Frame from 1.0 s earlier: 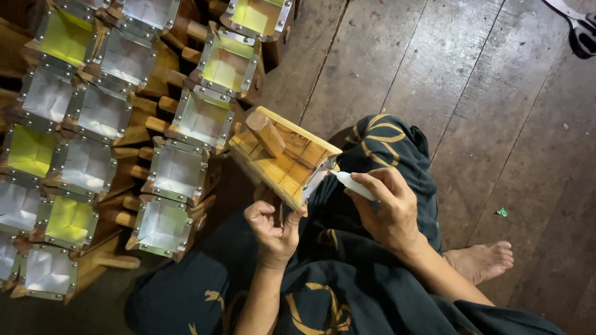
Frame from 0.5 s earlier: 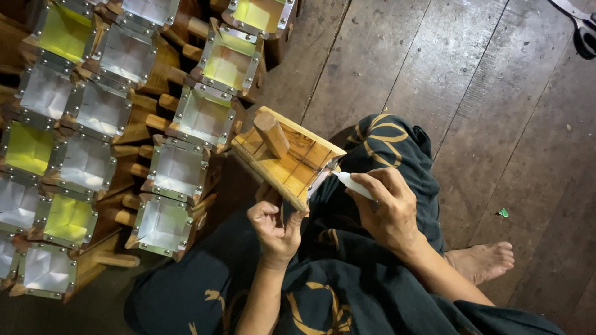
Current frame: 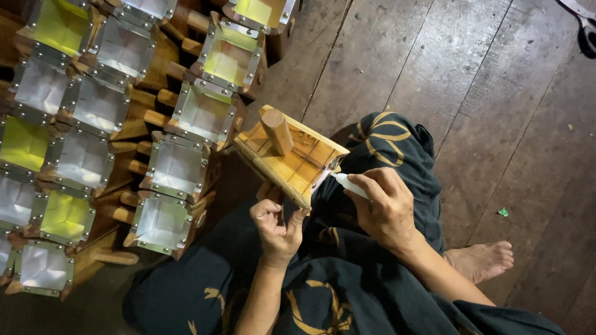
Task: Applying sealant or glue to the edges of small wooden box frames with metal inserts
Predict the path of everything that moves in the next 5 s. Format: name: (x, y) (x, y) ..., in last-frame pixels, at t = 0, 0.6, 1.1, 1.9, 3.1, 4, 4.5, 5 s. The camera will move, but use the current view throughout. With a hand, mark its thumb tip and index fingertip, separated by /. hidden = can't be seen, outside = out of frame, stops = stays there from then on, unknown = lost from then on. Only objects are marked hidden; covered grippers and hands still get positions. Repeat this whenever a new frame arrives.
wooden box with metal insert and peg handle: (290, 156) (285, 176) (269, 195) stops
small white glue bottle: (355, 186) (372, 174) (336, 203) (325, 205) (333, 174) (321, 174) stops
left hand: (303, 211)/(278, 216) (291, 197)/(256, 173) (293, 196)/(275, 169) (296, 197)/(276, 169) (297, 195)/(278, 168) stops
right hand: (348, 184)/(349, 177) (369, 178)/(374, 164) (335, 205)/(330, 199) (326, 207)/(321, 202) (331, 176)/(329, 166) (316, 176)/(315, 169) stops

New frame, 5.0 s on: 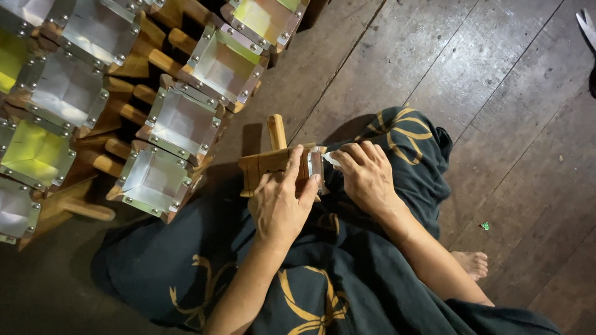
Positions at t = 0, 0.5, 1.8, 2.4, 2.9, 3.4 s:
wooden box with metal insert and peg handle: (280, 171) (280, 172) (294, 217) (295, 214) stops
small white glue bottle: (338, 161) (344, 152) (345, 174) (335, 178) stops
left hand: (318, 178)/(300, 145) (316, 179)/(299, 147) (277, 180)/(275, 188) (275, 176)/(277, 188) (278, 177)/(281, 188) (280, 178)/(285, 188)
right hand: (331, 161)/(333, 156) (340, 153)/(342, 145) (341, 175)/(341, 168) (330, 180)/(328, 176) (327, 187)/(325, 178) (332, 189)/(328, 177)

